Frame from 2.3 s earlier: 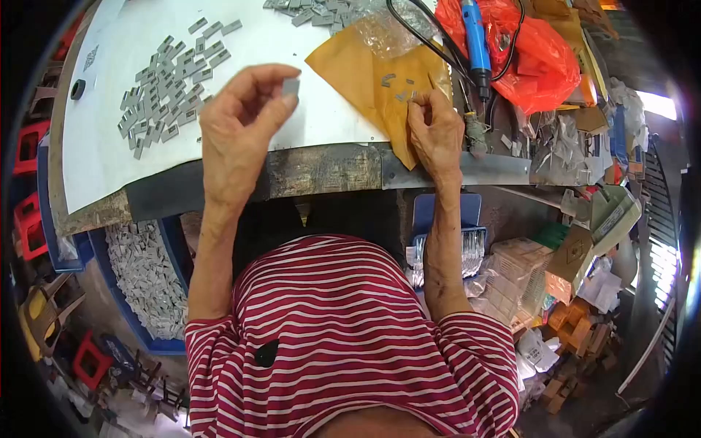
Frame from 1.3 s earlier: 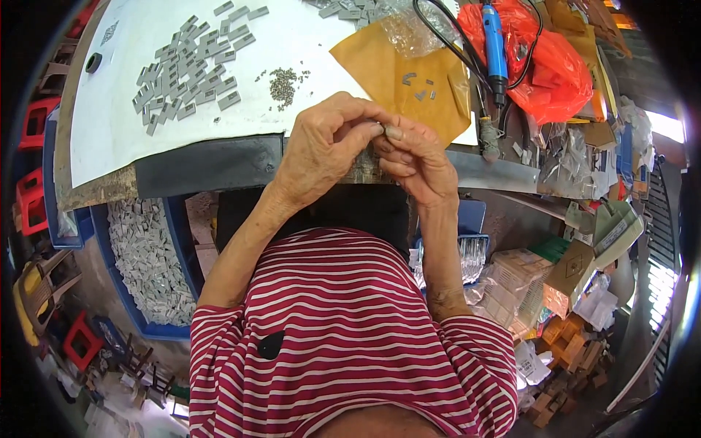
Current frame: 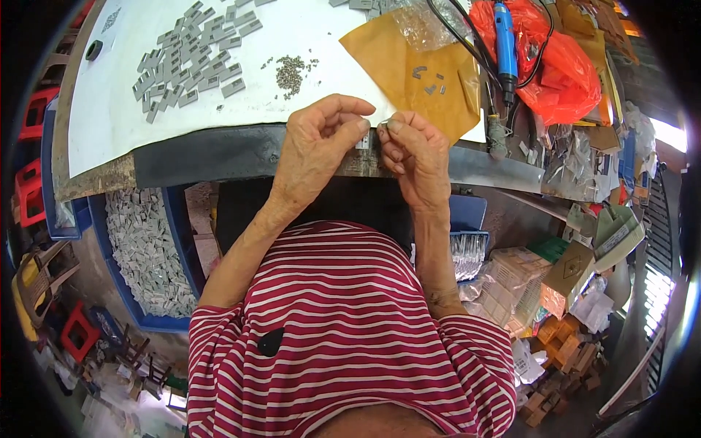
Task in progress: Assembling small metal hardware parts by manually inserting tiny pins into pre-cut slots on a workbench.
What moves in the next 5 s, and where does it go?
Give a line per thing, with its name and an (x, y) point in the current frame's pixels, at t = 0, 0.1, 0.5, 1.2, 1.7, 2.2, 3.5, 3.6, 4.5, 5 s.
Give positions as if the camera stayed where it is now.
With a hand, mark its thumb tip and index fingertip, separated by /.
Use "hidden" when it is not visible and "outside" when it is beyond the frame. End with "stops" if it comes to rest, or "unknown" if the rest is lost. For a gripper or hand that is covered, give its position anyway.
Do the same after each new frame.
right hand: (395, 123)/(391, 127) (395, 123)/(391, 126) (394, 122)/(391, 125) (395, 123)/(391, 125) (390, 130)/(388, 129) (376, 139)/(374, 129) (373, 132)/(372, 124) stops

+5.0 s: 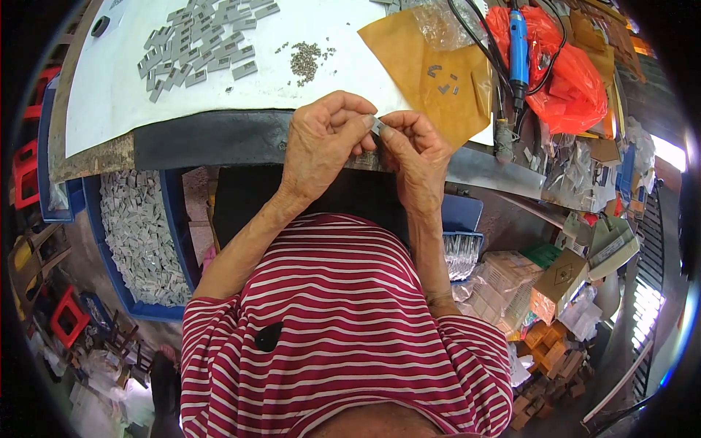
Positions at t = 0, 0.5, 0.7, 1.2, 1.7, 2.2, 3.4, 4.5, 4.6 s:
grey slotted rectangular piece: (377, 126) (376, 126) (376, 126) (374, 126) (373, 129) (372, 126) (382, 124) (372, 105) (357, 85)
left hand: (369, 119)/(375, 116) (369, 120)/(373, 115) (370, 119)/(372, 114) (367, 118)/(368, 115) (366, 122)/(369, 117) (364, 119)/(366, 115) (369, 125)/(372, 118) (368, 113)/(369, 95) (357, 96)/(356, 80)
right hand: (384, 128)/(384, 123) (386, 129)/(385, 124) (389, 127)/(384, 122) (384, 128)/(382, 122) (384, 131)/(383, 127) (388, 126)/(381, 120) (396, 122)/(394, 116) (401, 108)/(390, 100) (405, 106)/(393, 97)

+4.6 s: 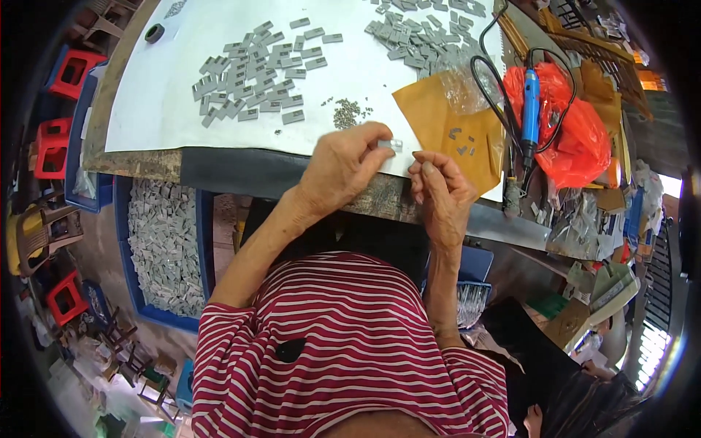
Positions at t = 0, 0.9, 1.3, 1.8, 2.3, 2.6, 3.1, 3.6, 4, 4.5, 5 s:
grey slotted rectangular piece: (390, 145) hidden hidden (319, 76) stops
grey slotted rectangular piece: hidden hidden hidden hidden hidden hidden hidden (409, 112) (407, 151) (408, 161) (409, 167)
tiny metal insert: hidden hidden hidden hidden hidden hidden hidden (476, 146) (478, 158) (471, 160) (467, 164)
left hand: (388, 154)/(389, 139) (318, 78)/(313, 70) (378, 60)/(378, 52) (394, 55)/(391, 47) (386, 54)/(389, 47) (385, 55)/(387, 47) (385, 60)/(389, 51) (407, 118)/(410, 106) (405, 160)/(407, 146) (407, 169)/(410, 156) (407, 174)/(410, 161)
right hand: (428, 165)/(418, 156) (431, 181)/(425, 171) (436, 185)/(430, 174) (442, 191)/(436, 180) (482, 176)/(479, 166) (479, 154)/(482, 148) (474, 152)/(478, 152) (478, 153)/(479, 151) (480, 158)/(477, 160) (478, 165)/(477, 159) (473, 170)/(474, 160)

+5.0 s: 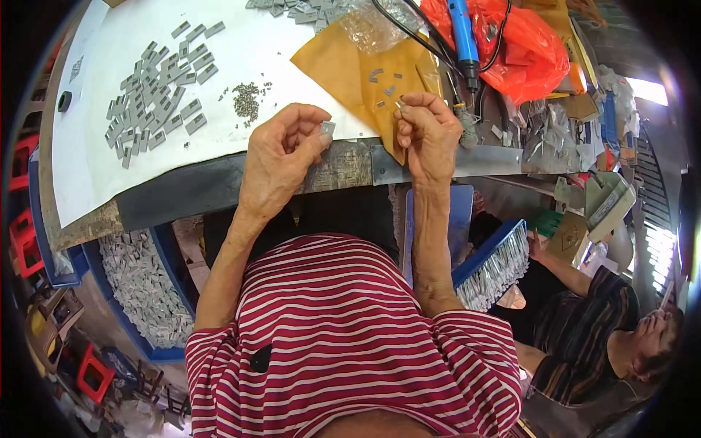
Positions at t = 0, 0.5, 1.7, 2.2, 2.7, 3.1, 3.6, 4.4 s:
grey slotted rectangular piece: (326, 129) (320, 130) (320, 151) (320, 155) (321, 153) (321, 155) (328, 149) (327, 150)
tiny metal insert: (399, 105) (397, 106) (334, 145) hidden hidden hidden hidden hidden
left hand: (326, 138)/(326, 123) (324, 134)/(326, 121) (318, 142)/(323, 128) (317, 144)/(326, 132) (320, 143)/(328, 131) (319, 145)/(329, 133) (330, 154)/(330, 137) (331, 154)/(329, 137)
right hand: (407, 109)/(406, 98) (404, 109)/(404, 100) (341, 146)/(340, 138) (337, 150)/(340, 143) (337, 146)/(336, 139) (338, 149)/(336, 144) (348, 142)/(344, 136) (349, 139)/(341, 134)

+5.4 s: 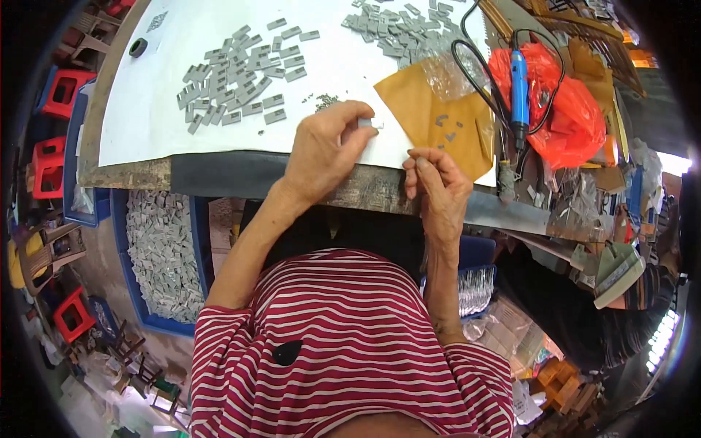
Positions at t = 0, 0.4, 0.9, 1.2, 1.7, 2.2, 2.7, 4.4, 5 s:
grey slotted rectangular piece: (365, 123) (331, 46) (317, 46) stops
grey slotted rectangular piece: hidden hidden hidden hidden hidden hidden (387, 152) hidden (382, 188)
left hand: (368, 132)/(367, 116) (328, 52)/(324, 45) (314, 52)/(311, 43) (336, 46)/(337, 35) (388, 53)/(400, 45) (400, 56)/(400, 46) (384, 160)/(387, 144) unknown
right hand: (419, 158)/(410, 152) (432, 167)/(426, 158) (447, 168)/(440, 159) (451, 168)/(445, 160) (465, 168)/(459, 160) (461, 138)/(462, 131) (457, 137)/(460, 134) (461, 140)/(465, 137) (452, 142)/(453, 133)

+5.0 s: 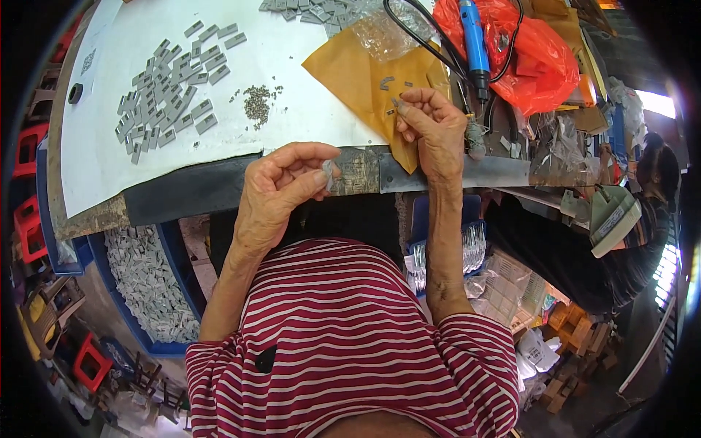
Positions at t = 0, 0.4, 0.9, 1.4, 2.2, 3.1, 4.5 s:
grey slotted rectangular piece: (328, 174) (326, 173) (324, 168) (322, 159) (318, 163) (325, 166) (328, 175)
tiny metal insert: (395, 101) (395, 103) (396, 104) (380, 125) (333, 153) (332, 160) hidden
left hand: (324, 175)/(332, 152) (323, 173)/(330, 153) (317, 169)/(324, 150) (315, 163)/(316, 144) (312, 164)/(325, 144) (319, 174)/(324, 159) (325, 182)/(325, 169)
right hand: (403, 106)/(404, 96) (397, 108)/(398, 97) (403, 109)/(401, 100) (384, 126)/(384, 122) (341, 157)/(341, 153) (338, 163)/(341, 162) (338, 167)/(341, 165)

